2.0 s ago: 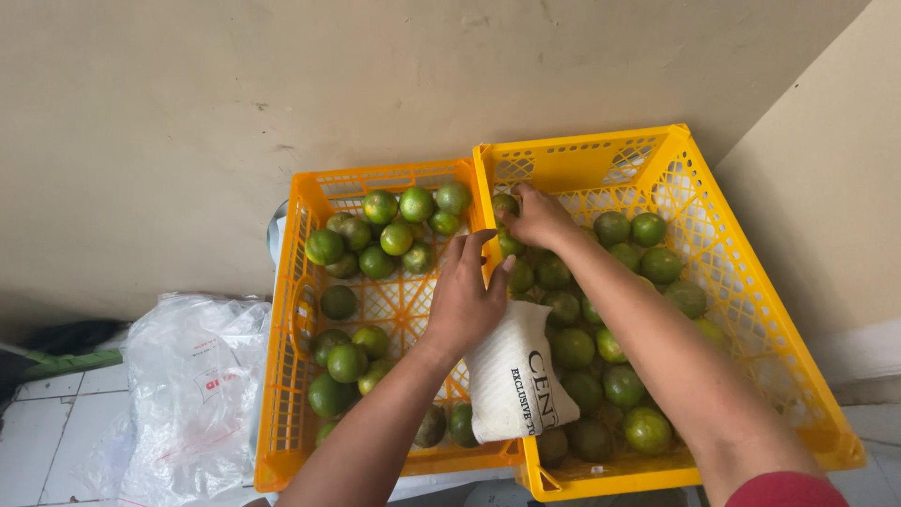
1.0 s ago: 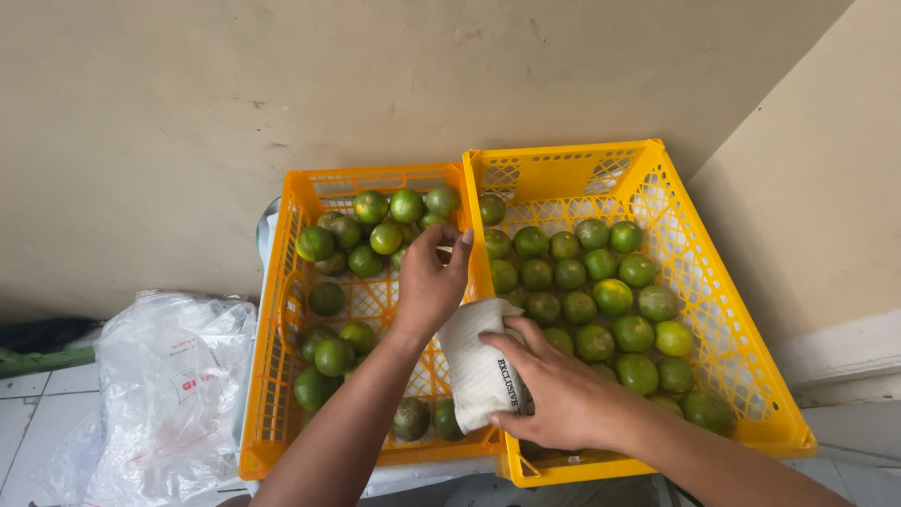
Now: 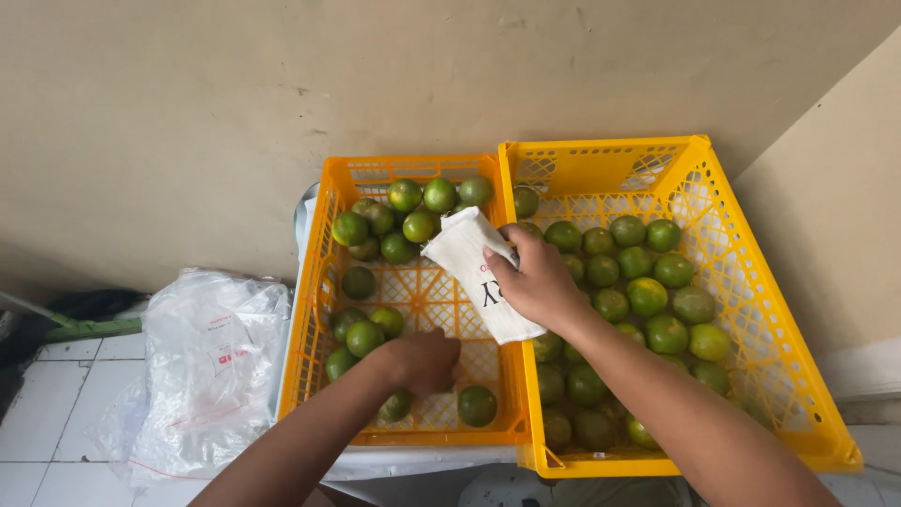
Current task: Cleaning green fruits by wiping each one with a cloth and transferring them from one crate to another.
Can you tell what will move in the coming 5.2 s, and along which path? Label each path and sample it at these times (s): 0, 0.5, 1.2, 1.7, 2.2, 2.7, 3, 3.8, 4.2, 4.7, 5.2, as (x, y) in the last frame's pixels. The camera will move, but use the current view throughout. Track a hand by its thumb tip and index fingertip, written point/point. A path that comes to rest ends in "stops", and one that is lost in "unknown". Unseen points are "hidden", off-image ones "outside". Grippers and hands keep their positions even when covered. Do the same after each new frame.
white printed cloth: (480, 273) (531, 246) (543, 240) (536, 243) (537, 250) (538, 260) (544, 253) (545, 261) (545, 262) (531, 257) (534, 252)
dull green citrus fruit: (474, 293) (498, 223) (530, 209) (525, 217) (527, 215) (535, 220) (540, 218) (537, 227) (538, 230) (522, 228) (525, 225)
left hand: (452, 385)/(447, 362) (476, 189)/(489, 210) (518, 217)/(527, 189) (519, 222)/(522, 206) (513, 219)/(514, 198) (530, 226)/(524, 202) (528, 229)/(526, 200) (531, 234)/(536, 211) (534, 236)/(531, 218) (504, 214)/(522, 210) (516, 221)/(525, 214)
right hand: (486, 250)/(495, 245) (531, 212)/(530, 202) (550, 228)/(567, 177) (542, 236)/(549, 189) (536, 237)/(542, 194) (547, 232)/(548, 192) (551, 228)/(562, 197) (553, 228)/(551, 198) (556, 224)/(554, 202) (525, 245)/(533, 203) (528, 243)/(537, 200)

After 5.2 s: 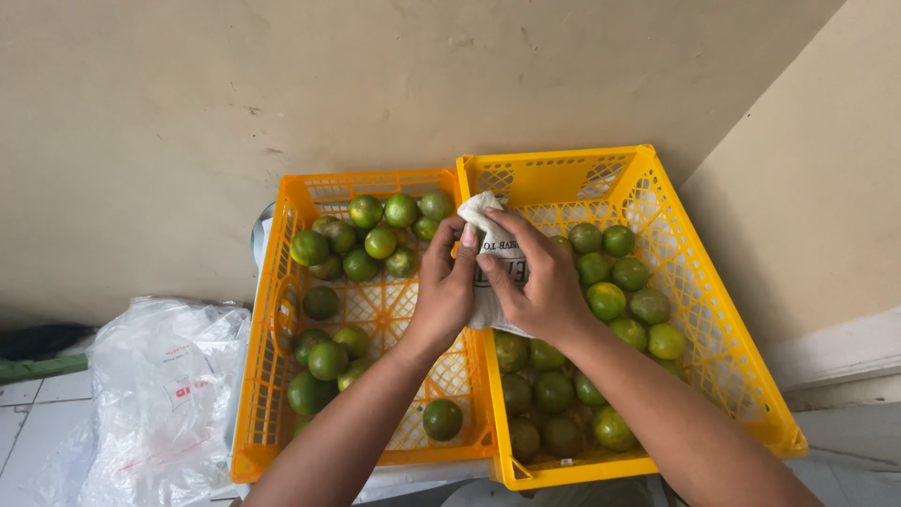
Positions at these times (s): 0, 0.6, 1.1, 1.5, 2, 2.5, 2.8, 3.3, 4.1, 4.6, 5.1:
white printed cloth: (493, 262) (499, 271) (501, 270) (496, 264) (500, 256) (496, 258) (505, 275) (496, 265) (497, 263) (503, 266) (507, 273)
left hand: (474, 232)/(484, 225) (476, 235)/(482, 224) (487, 240)/(484, 223) (481, 235)/(483, 219) (483, 240)/(481, 217) (467, 233)/(474, 217) (471, 236)/(479, 215) (476, 236)/(472, 218) (478, 237)/(476, 202) (488, 243)/(489, 209) (474, 232)/(486, 220)
right hand: (485, 254)/(491, 210) (499, 246)/(500, 208) (506, 244)/(506, 209) (493, 253)/(494, 213) (498, 253)/(501, 213) (492, 260)/(494, 215) (510, 246)/(512, 204) (498, 251)/(504, 207) (505, 253)/(514, 204) (507, 252)/(517, 200) (516, 240)/(513, 200)

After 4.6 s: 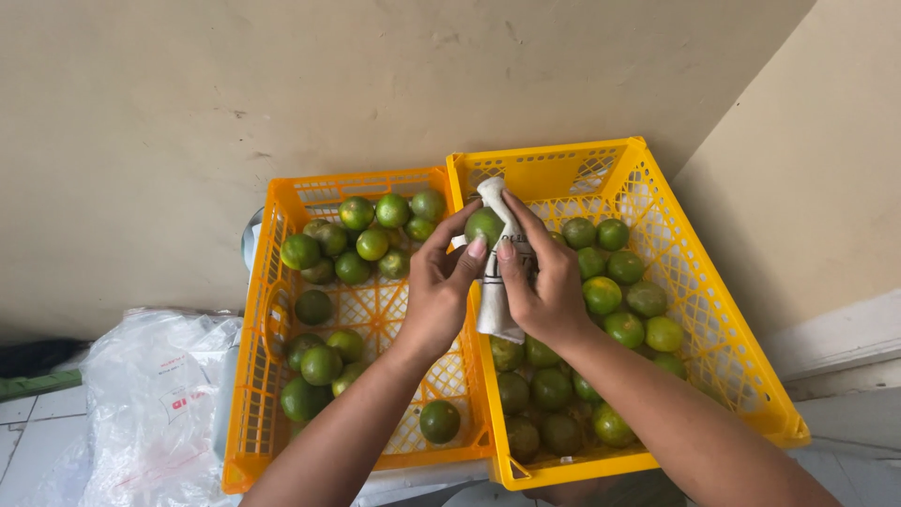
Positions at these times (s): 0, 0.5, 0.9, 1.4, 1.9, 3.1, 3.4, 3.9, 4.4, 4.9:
white printed cloth: (496, 263) (500, 270) (507, 275) (512, 275) (500, 267) (492, 257) (501, 274) (500, 279) (495, 277) (495, 267)
left hand: (480, 241)/(480, 206) (466, 229)/(477, 218) (475, 232)/(482, 224) (470, 231)/(479, 239) (483, 241)/(480, 218) (470, 231)/(470, 209) (489, 246)/(483, 209) (484, 246)/(484, 215) (483, 243)/(484, 213) (472, 236)/(476, 203)
right hand: (499, 249)/(507, 195) (508, 236)/(503, 196) (512, 234)/(508, 208) (513, 229)/(508, 208) (507, 239)/(499, 211) (493, 251)/(491, 212) (510, 235)/(503, 200) (510, 236)/(503, 200) (508, 240)/(502, 203) (501, 248)/(499, 205)

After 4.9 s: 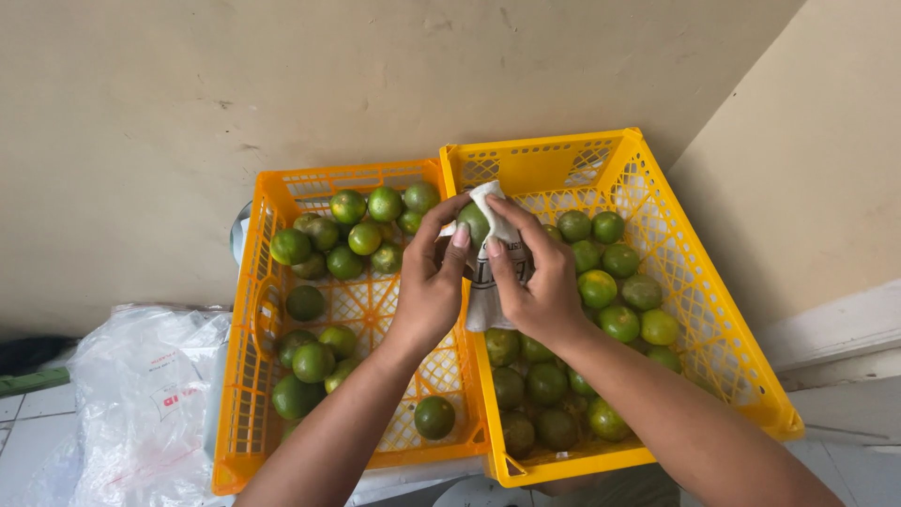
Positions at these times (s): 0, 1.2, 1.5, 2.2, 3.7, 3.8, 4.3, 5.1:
left hand: (465, 231)/(469, 196) (489, 248)/(482, 210) (462, 222)/(466, 205) (478, 239)/(474, 198) (471, 231)/(463, 195) (465, 230)/(459, 190) (459, 225)/(467, 196) (465, 232)/(472, 197)
right hand: (495, 242)/(493, 199) (513, 234)/(501, 194) (483, 251)/(484, 205) (501, 243)/(503, 193) (489, 244)/(497, 190) (482, 249)/(490, 197) (481, 249)/(492, 196) (489, 249)/(497, 195)

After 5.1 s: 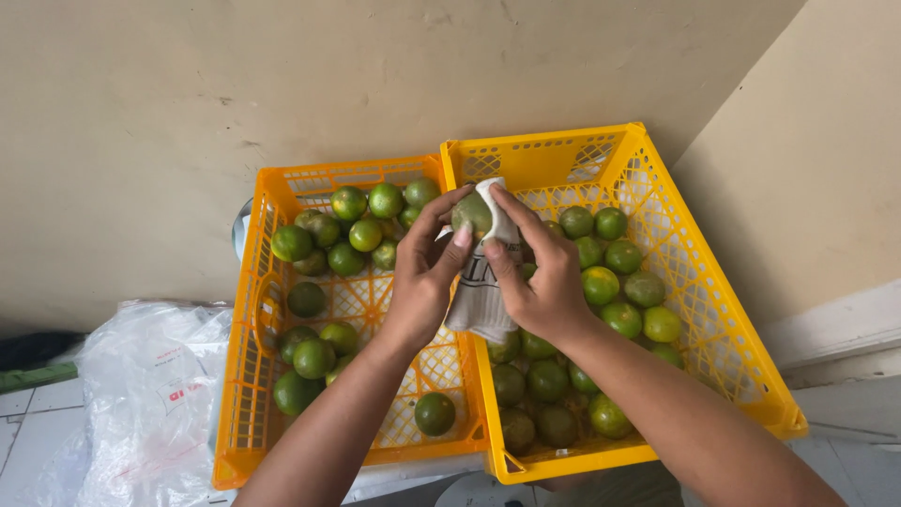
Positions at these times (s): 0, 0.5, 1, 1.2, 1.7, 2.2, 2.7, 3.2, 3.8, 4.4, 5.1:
dull green citrus fruit: (472, 215) (468, 220) (471, 226) (476, 224) (485, 227) (482, 224) (474, 227) (473, 230) (467, 234) (473, 226) (480, 227)
left hand: (464, 228)/(471, 193) (466, 228)/(470, 193) (464, 230)/(468, 201) (473, 239)/(473, 204) (481, 240)/(478, 207) (480, 237)/(479, 207) (474, 235)/(479, 207) (467, 226)/(469, 210) (441, 216)/(468, 211) (468, 228)/(478, 198) (476, 240)/(482, 206)
right hand: (488, 246)/(496, 191) (481, 251)/(487, 197) (486, 254)/(490, 200) (488, 246)/(492, 194) (499, 242)/(499, 197) (497, 240)/(498, 193) (485, 251)/(483, 206) (483, 256)/(486, 208) (474, 263)/(476, 215) (481, 253)/(488, 208) (486, 253)/(492, 205)

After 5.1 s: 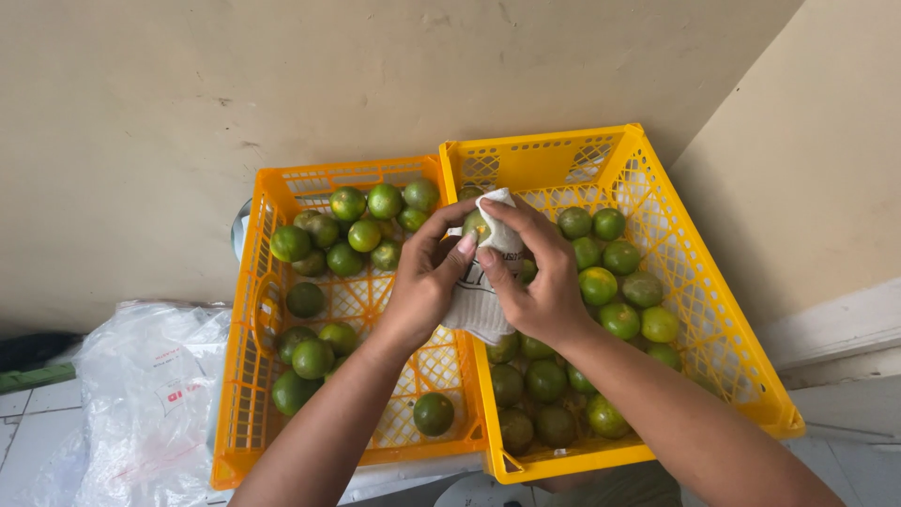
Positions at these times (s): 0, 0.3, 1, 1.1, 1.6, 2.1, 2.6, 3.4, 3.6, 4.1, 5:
left hand: (473, 240)/(479, 206) (463, 226)/(475, 208) (472, 237)/(478, 206) (474, 237)/(478, 207) (472, 235)/(481, 215) (474, 235)/(478, 215) (467, 230)/(482, 218) (465, 227)/(479, 218) (468, 232)/(480, 220) (452, 220)/(470, 214) (470, 229)/(474, 209)

